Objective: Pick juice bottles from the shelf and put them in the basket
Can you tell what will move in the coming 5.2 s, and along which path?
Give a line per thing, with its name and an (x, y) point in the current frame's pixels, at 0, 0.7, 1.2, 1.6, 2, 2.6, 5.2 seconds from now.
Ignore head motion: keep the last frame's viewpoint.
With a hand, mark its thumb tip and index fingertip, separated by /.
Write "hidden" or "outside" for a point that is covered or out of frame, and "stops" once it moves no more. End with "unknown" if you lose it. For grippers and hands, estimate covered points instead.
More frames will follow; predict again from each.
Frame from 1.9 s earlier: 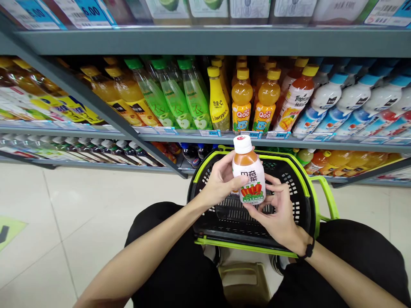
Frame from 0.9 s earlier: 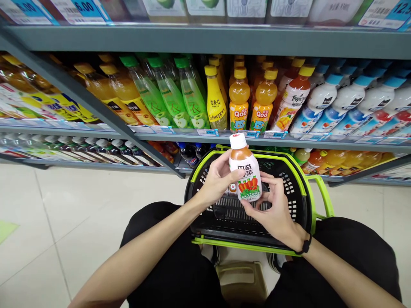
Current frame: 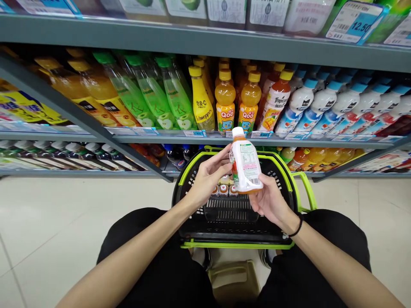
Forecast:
white-capped carrot juice bottle: (245, 163) (252, 169) (243, 169) (239, 174) (237, 178) (237, 171) hidden
left hand: (235, 165)/(233, 144) (236, 170)/(241, 156) (233, 159)/(243, 162) (239, 166)/(244, 162) (239, 164)/(240, 166) (227, 155)/(234, 157) (249, 192)/(246, 188)
right hand: (257, 174)/(243, 177) (268, 164)/(244, 177) (245, 183)/(254, 180) (232, 201)/(249, 172) (229, 205)/(246, 178) (237, 190)/(243, 172) (259, 200)/(255, 198)

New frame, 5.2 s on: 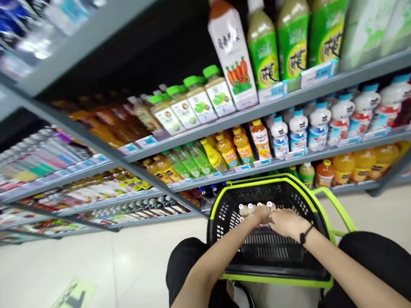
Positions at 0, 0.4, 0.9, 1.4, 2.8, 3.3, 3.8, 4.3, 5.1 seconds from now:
green-capped lime juice bottle: (166, 115) (166, 115) (175, 109) hidden (248, 211) (253, 220) (252, 218) (242, 197) (244, 196)
left hand: (272, 217)/(268, 213) (208, 151)/(213, 151) (178, 116)/(156, 105) unknown
right hand: (273, 222)/(273, 221) (268, 234)/(270, 231) (267, 234)/(271, 230) (259, 225)/(260, 223) (245, 193)/(243, 203) (248, 197)/(241, 200) (248, 197)/(248, 207) (245, 196)/(237, 206) (236, 209)/(240, 212)

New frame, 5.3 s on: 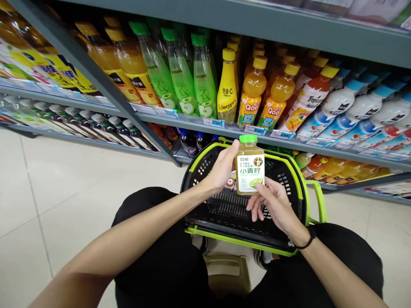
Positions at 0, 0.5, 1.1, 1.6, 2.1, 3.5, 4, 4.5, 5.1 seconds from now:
green-capped lime juice bottle: (250, 166) (250, 166) (250, 166) (250, 167) (248, 169) (241, 174) stops
left hand: (244, 139)/(255, 151) (244, 138)/(255, 148) (244, 138)/(257, 146) (248, 141)/(257, 150) (255, 148)/(257, 151) (240, 142)/(249, 153) (240, 142)/(250, 155) (243, 143)/(251, 154) (244, 143)/(250, 154)
right hand: (254, 183)/(248, 185) (255, 183)/(248, 184) (254, 183)/(248, 184) (253, 184)/(251, 183) (245, 192)/(254, 187) (256, 182)/(235, 205) (256, 185)/(236, 210) (257, 186)/(237, 204) (260, 185)/(239, 200)

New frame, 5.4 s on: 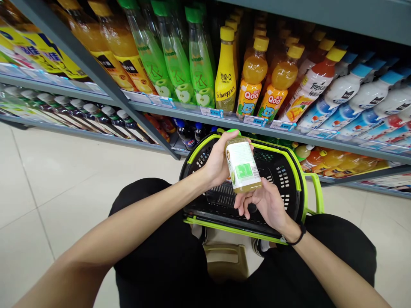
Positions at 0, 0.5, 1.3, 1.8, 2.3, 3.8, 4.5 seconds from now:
green-capped lime juice bottle: (241, 163) (243, 162) (239, 161) (238, 161) (237, 162) (265, 162) (227, 193)
left hand: (242, 130)/(250, 143) (238, 128)/(252, 144) (234, 123)/(253, 141) (232, 120)/(252, 141) (232, 122)/(252, 140) (254, 141)/(245, 152) (226, 194)/(221, 186)
right hand: (260, 175)/(238, 192) (261, 173)/(235, 183) (256, 177)/(247, 185) (249, 180)/(250, 183) (240, 186)/(251, 181) (267, 159)/(253, 171) (263, 182)/(263, 184)

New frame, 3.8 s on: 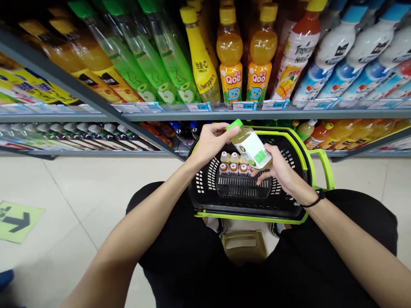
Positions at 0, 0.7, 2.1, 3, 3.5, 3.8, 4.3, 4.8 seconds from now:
green-capped lime juice bottle: (250, 145) (229, 184) (220, 179) stops
green-capped lime juice bottle: hidden hidden outside outside outside outside (261, 148) (265, 165)
left hand: (241, 126)/(236, 139) (233, 185)/(227, 178) (237, 169)/(231, 166) unknown
right hand: (261, 142)/(250, 158) (263, 166)/(265, 169) (269, 188)/(267, 188) unknown

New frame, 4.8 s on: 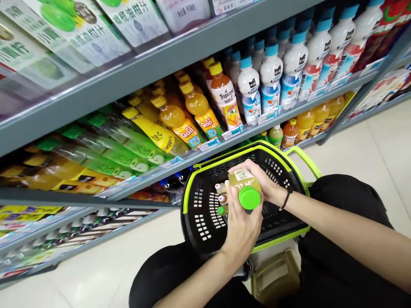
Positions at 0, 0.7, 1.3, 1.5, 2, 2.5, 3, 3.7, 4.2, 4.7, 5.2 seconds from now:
green-capped lime juice bottle: (246, 190) (247, 191) (246, 188) (246, 188) (244, 186) (233, 181) (224, 178) (229, 177) (232, 178) (231, 179) (229, 181)
left hand: (250, 210)/(261, 189) (255, 210)/(262, 190) (253, 207)/(261, 185) (251, 207)/(261, 185) (250, 206)/(257, 182) (239, 195)/(241, 172) (231, 188)/(209, 168) (232, 189)/(213, 168) (234, 192)/(219, 169) (238, 197)/(221, 168) (223, 185)/(217, 173)
right hand: (240, 166)/(232, 173) (242, 170)/(234, 175) (242, 172)/(236, 175) (243, 172)/(236, 175) (243, 173)/(234, 177) (241, 171)/(229, 174) (236, 174)/(225, 190) (238, 176)/(228, 185) (241, 180)/(232, 188) (239, 179)/(229, 187) (235, 176)/(226, 192)

